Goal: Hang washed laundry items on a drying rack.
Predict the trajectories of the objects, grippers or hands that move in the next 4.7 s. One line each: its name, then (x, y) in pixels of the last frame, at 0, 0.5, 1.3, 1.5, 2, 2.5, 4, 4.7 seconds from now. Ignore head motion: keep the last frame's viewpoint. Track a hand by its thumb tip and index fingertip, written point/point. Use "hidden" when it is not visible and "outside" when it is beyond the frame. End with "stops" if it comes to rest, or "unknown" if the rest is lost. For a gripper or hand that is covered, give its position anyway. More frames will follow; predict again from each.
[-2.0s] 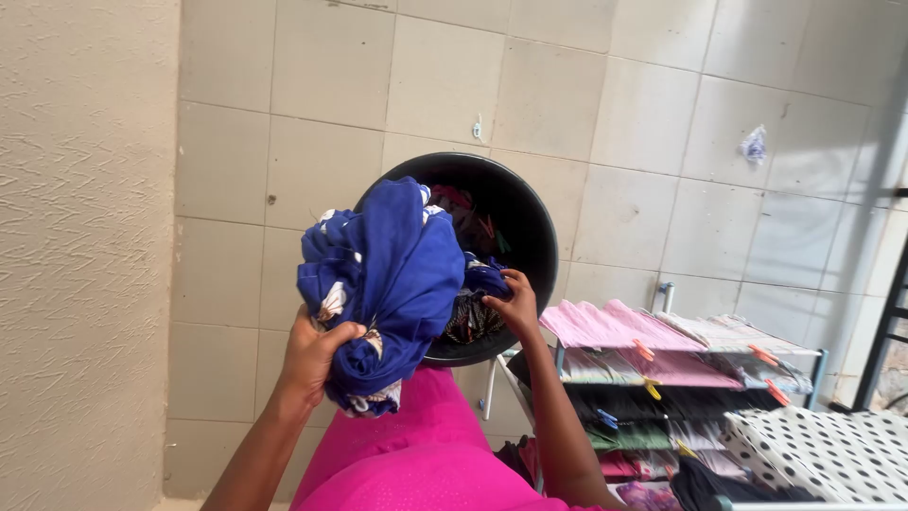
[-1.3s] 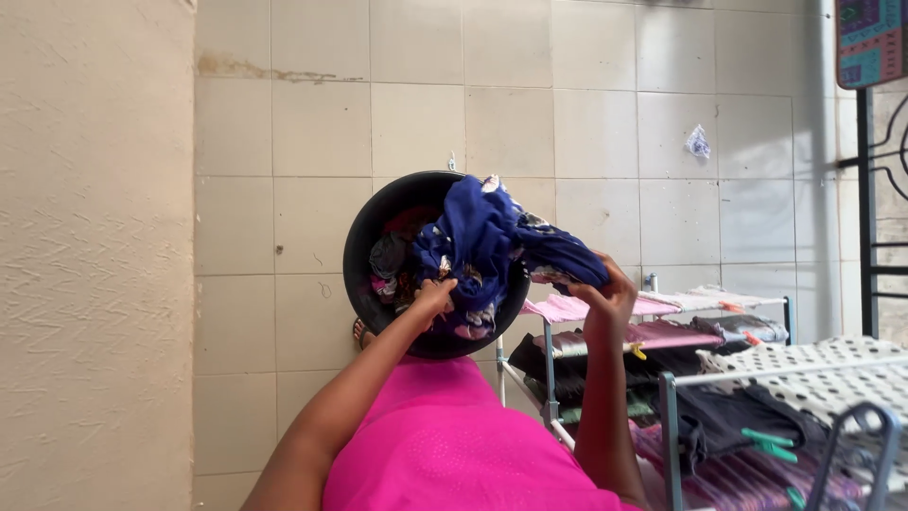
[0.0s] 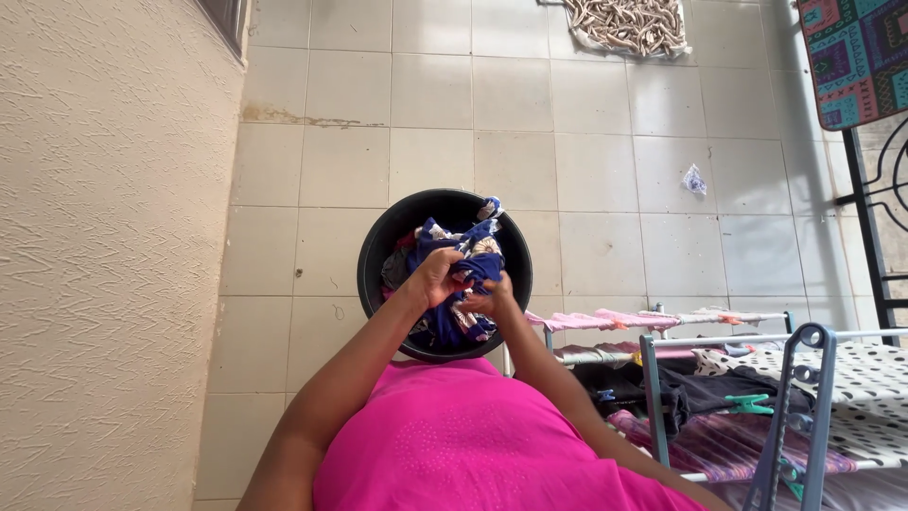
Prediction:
blue floral garment: (471, 255) (446, 236) (442, 255) (449, 256) (478, 248) (476, 254) (502, 231) (475, 239)
left hand: (464, 258)/(463, 257) (365, 246)/(384, 253) (423, 241)/(444, 251) (455, 271)/(464, 276) (451, 256)/(484, 255) (469, 271)/(480, 269) (483, 228)/(517, 256) (498, 257)/(486, 237)
right hand: (493, 267)/(473, 276) (501, 210)/(482, 202) (453, 212)/(487, 210) (455, 222)/(479, 203) (549, 244)/(476, 219) (491, 226)/(479, 205) (580, 207)/(533, 181) (461, 201)/(446, 185)

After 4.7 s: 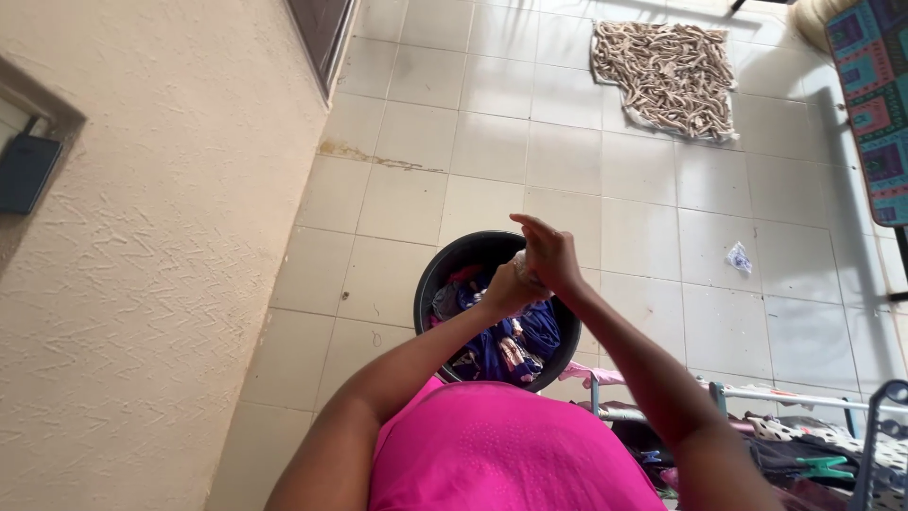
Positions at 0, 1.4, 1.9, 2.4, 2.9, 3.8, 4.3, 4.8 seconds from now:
blue floral garment: (531, 273) (492, 244) (494, 247) (512, 228) (517, 252) (538, 261) (566, 262) (526, 279)
left hand: (549, 294)/(539, 274) (504, 271)/(492, 272) (505, 273)/(495, 273) (503, 259)/(510, 250) (538, 270)/(534, 264) (547, 277)/(542, 279) (531, 244)/(570, 290) (541, 305)/(539, 299)
right hand: (524, 234)/(512, 218) (522, 325)/(524, 317) (514, 315)/(520, 294) (537, 347)/(526, 328) (568, 456)/(558, 395) (552, 214)/(557, 203) (651, 255)/(592, 180) (520, 257)/(538, 253)

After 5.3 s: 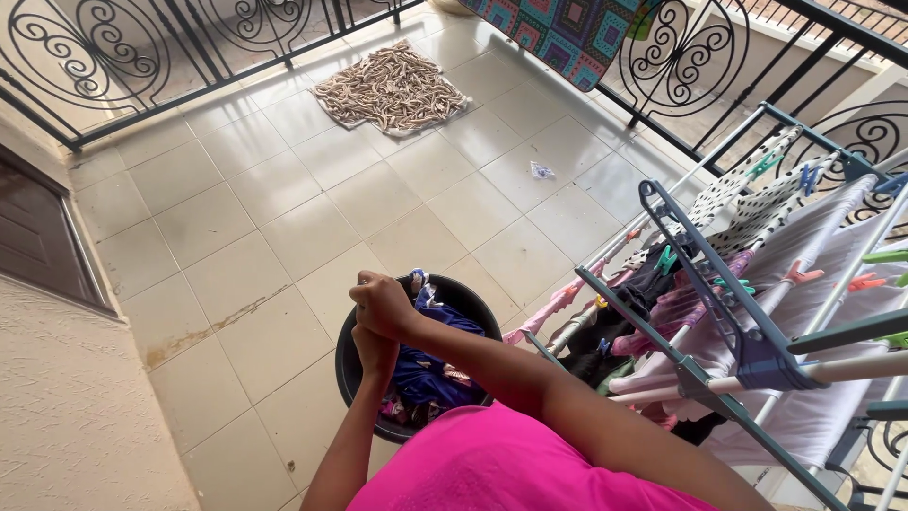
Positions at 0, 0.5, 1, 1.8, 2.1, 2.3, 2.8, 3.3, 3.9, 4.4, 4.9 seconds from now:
blue floral garment: (372, 315) (374, 291) (392, 281) (407, 304) (417, 317) (405, 320) (411, 282) (407, 319) (403, 325) (401, 325) (395, 323)
left hand: (392, 316)/(384, 315) (398, 309)/(375, 305) (370, 308)/(359, 292) (379, 287)/(363, 290) (376, 290)/(384, 285) (359, 280)/(365, 278) (369, 313)/(338, 285) (338, 290)/(348, 268) (370, 303)/(368, 290) stops
right hand: (364, 305)/(369, 306) (364, 290)/(382, 280) (397, 263)/(411, 256) (415, 233)/(427, 237) (412, 231)/(402, 234) (417, 296)/(418, 297) (462, 214)/(456, 221) (420, 290)/(414, 282) (416, 306)/(410, 298) (421, 314)/(398, 277) (415, 321)/(399, 283)

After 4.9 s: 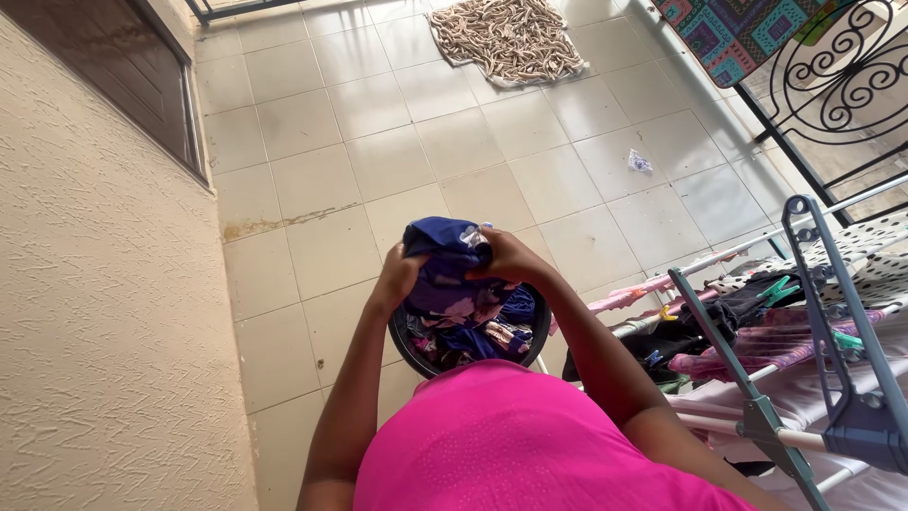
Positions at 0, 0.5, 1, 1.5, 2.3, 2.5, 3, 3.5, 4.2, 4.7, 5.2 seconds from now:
blue floral garment: (448, 270) (457, 276) (460, 271) (462, 266) (459, 264) (458, 261) (461, 268) (452, 276) (327, 313) (306, 367) (350, 346)
left hand: (428, 250)/(432, 238) (436, 253)/(433, 252) (430, 254)/(428, 229) (453, 279)/(440, 258) (453, 269)/(441, 264) (430, 253)/(428, 242) (454, 268)/(445, 254) (438, 262)/(441, 245) (308, 314)/(310, 286) (277, 369)/(291, 336) (339, 348)/(351, 327)
right hand: (469, 274)/(464, 232) (469, 274)/(471, 257) (474, 272)/(476, 256) (486, 247)/(480, 232) (475, 263)/(480, 250) (469, 259)/(468, 245) (478, 250)/(472, 240) (464, 253)/(452, 244) (325, 277)/(301, 268) (284, 328)/(255, 320) (356, 307)/(339, 286)

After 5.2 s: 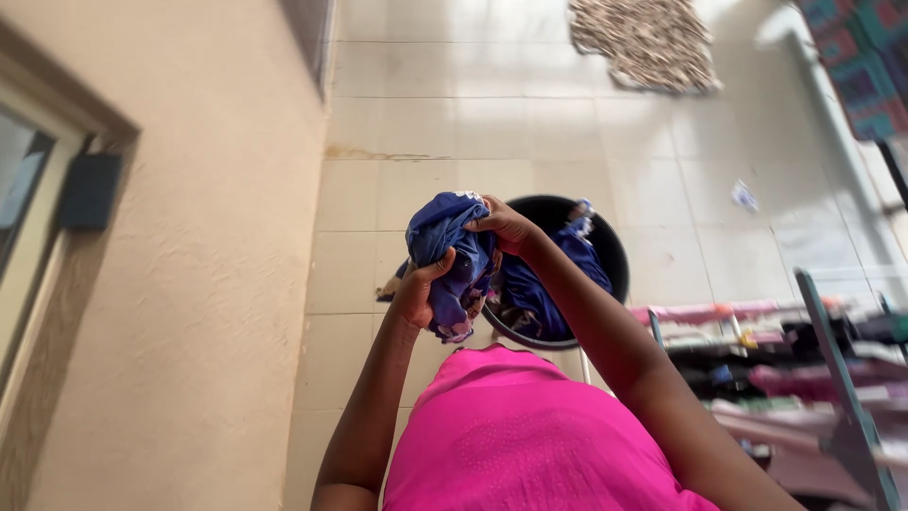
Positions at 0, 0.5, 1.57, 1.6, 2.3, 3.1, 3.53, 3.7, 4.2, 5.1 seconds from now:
blue floral garment: (451, 258) (528, 328) (536, 375) (534, 372) (519, 351) (519, 377) (521, 386) (519, 383) (508, 358) (587, 407)
left hand: (451, 250)/(460, 241) (536, 319)/(543, 304) (567, 396)/(577, 378) (564, 394)/(573, 375) (544, 352)/(558, 334) (541, 364)/(551, 359) (536, 382)/(554, 374) (531, 375)/(550, 365) (474, 313)/(485, 293) (507, 243)/(519, 250)
right hand: (466, 227)/(453, 207) (552, 292)/(543, 267) (568, 328)/(568, 304) (565, 327)/(565, 303) (610, 463)/(623, 436) (607, 435)/(631, 436) (564, 410)/(577, 409) (561, 416)/(568, 416) (611, 470)/(613, 468) outside

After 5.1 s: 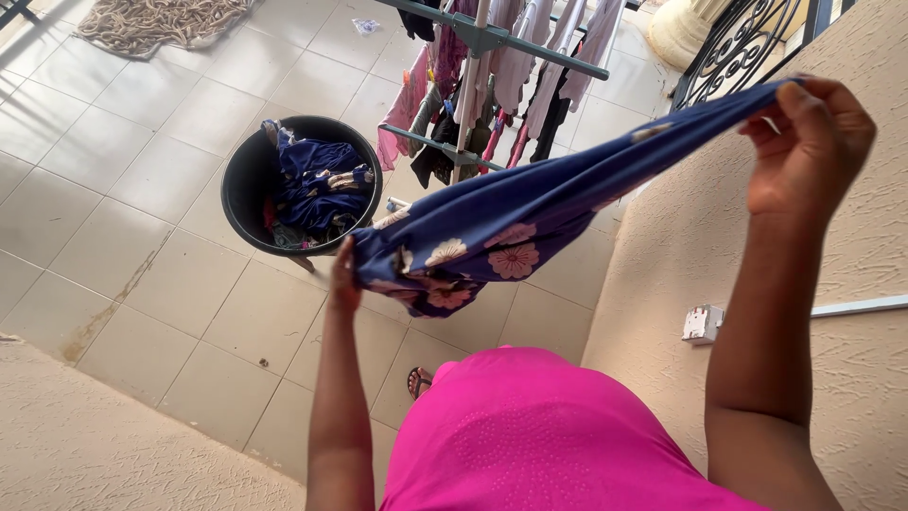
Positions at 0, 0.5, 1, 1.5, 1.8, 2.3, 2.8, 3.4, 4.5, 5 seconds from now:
blue floral garment: (497, 227) (456, 240) (402, 269) (466, 263) (482, 252) (474, 235) (473, 217) (429, 255) (477, 208) (506, 222)
left hand: (347, 238)/(362, 232) (359, 193)/(368, 189) (428, 205)/(415, 202) (461, 225)/(453, 214) (463, 262)/(458, 212) (404, 213)/(414, 194) (427, 187)/(436, 192) (450, 158)/(463, 159) (470, 227)/(466, 175) (423, 285)/(441, 268)
right hand: (786, 90)/(796, 88) (717, 167)/(721, 164) (574, 194)/(546, 195) (463, 246)/(456, 194) (500, 210)/(490, 195) (563, 190)/(556, 188) (533, 194)/(534, 168) (479, 240)/(488, 237) (551, 135)/(541, 127) (607, 109)/(595, 117)

